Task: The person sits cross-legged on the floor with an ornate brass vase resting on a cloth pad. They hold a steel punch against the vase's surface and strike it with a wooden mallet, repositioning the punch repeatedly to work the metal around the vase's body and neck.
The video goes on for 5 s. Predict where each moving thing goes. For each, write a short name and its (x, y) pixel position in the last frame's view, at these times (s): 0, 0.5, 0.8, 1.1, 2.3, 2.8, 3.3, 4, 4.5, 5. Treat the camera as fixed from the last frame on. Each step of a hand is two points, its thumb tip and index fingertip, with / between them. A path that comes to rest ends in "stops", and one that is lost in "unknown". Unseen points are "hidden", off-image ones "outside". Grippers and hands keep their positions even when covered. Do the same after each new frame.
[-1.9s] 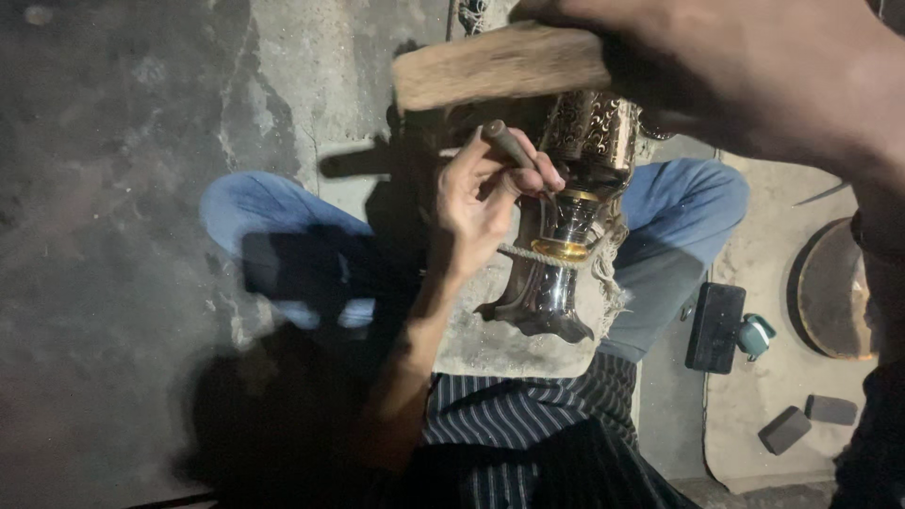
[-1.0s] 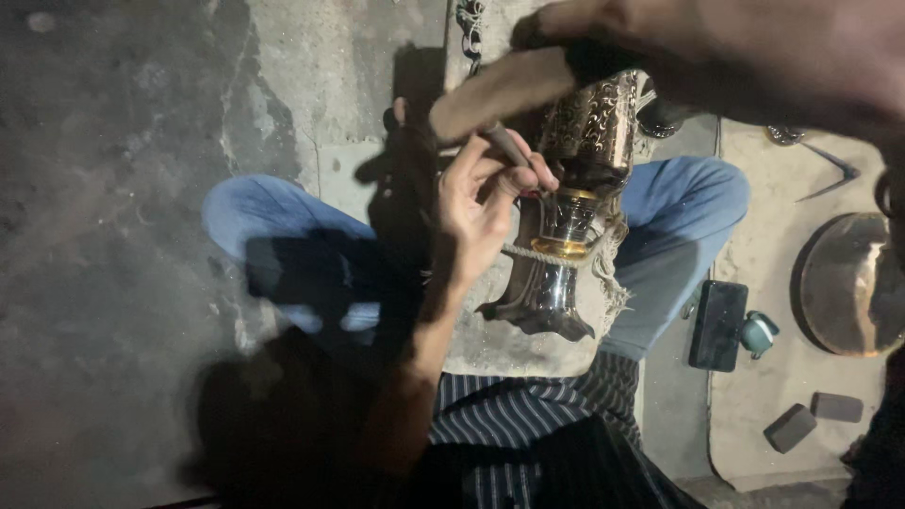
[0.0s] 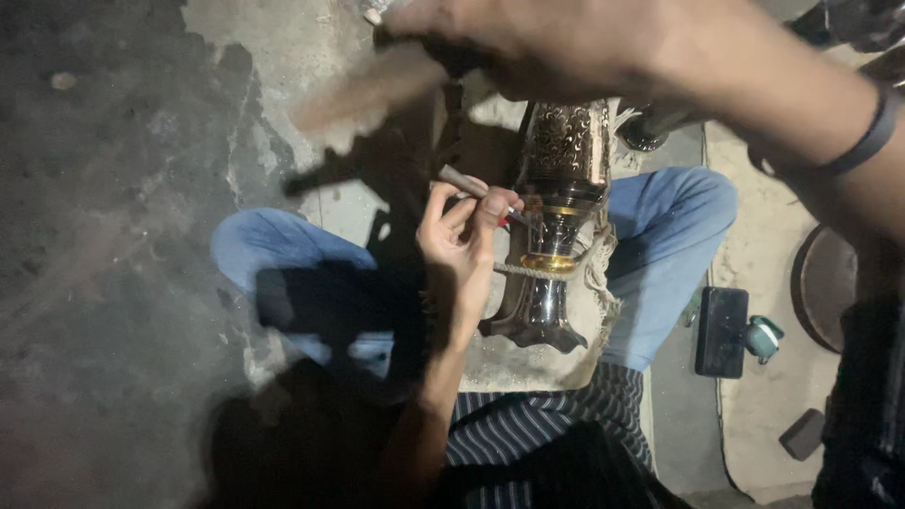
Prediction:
ornate engraved brass vase: (564, 167) (564, 167) (564, 167) (564, 167) (564, 167) (564, 167) (562, 178) (548, 208) (556, 184) (553, 207)
steel punch with red band: (485, 194) (402, 249) (354, 278) (356, 278) (383, 283) (469, 224) (487, 261) (505, 324) (518, 277) (517, 327)
wooden mallet block: (396, 78) (671, 122) (634, 269) (552, 329) (677, 284) (610, 263) (605, 315) (593, 359) (599, 325) (615, 393)
left hand: (498, 195)/(487, 190) (403, 244)/(396, 234) (362, 274)/(345, 272) (357, 271)/(346, 267) (394, 279)/(388, 274) (477, 224)/(464, 212) (496, 273)/(488, 247) (526, 351)/(516, 323) (538, 286)/(535, 279) (532, 353)/(523, 326)
right hand: (472, 73)/(430, 38) (635, 178)/(675, 111) (591, 312)/(612, 256) (531, 363)/(563, 317) (632, 307)/(660, 271) (570, 302)/(585, 272) (552, 333)/(560, 320) (556, 378)/(576, 357) (562, 345)/(571, 319) (580, 401)/(586, 362)

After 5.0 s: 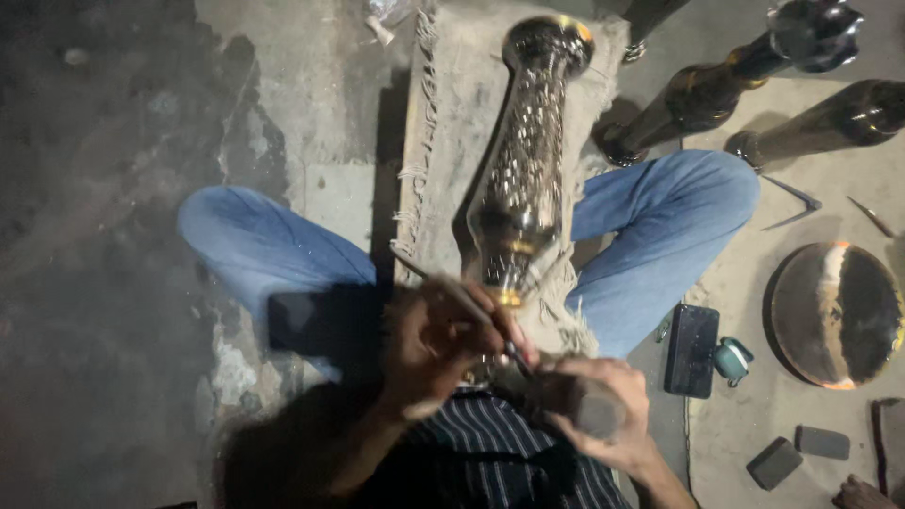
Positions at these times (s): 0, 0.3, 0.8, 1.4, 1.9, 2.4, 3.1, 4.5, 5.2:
ornate engraved brass vase: (518, 201) (518, 212) (518, 202) (525, 153) (526, 137) (522, 160) (522, 172) stops
steel punch with red band: (478, 318) (473, 330) (470, 303) (467, 245) (466, 231) (467, 277) (515, 129) (592, 152) (580, 130)
wooden mallet block: (583, 404) (531, 416) (508, 415) (496, 363) (522, 342) (535, 367) (653, 247) (722, 132) (681, 185)
left hand: (490, 344)/(485, 318) (493, 345)/(478, 320) (484, 318)/(473, 304) (507, 287)/(480, 249) (472, 236)/(465, 221) (476, 288)/(468, 264) (534, 163)/(525, 132) (560, 161)/(608, 127) (567, 144)/(605, 122)
right hand: (548, 410)/(556, 371) (523, 417)/(528, 375) (516, 406)/(523, 364) (528, 389)/(520, 321) (531, 349)/(526, 293) (545, 368)/(546, 331) (598, 232)/(625, 205) (699, 176)/(723, 94) (630, 215)/(673, 172)

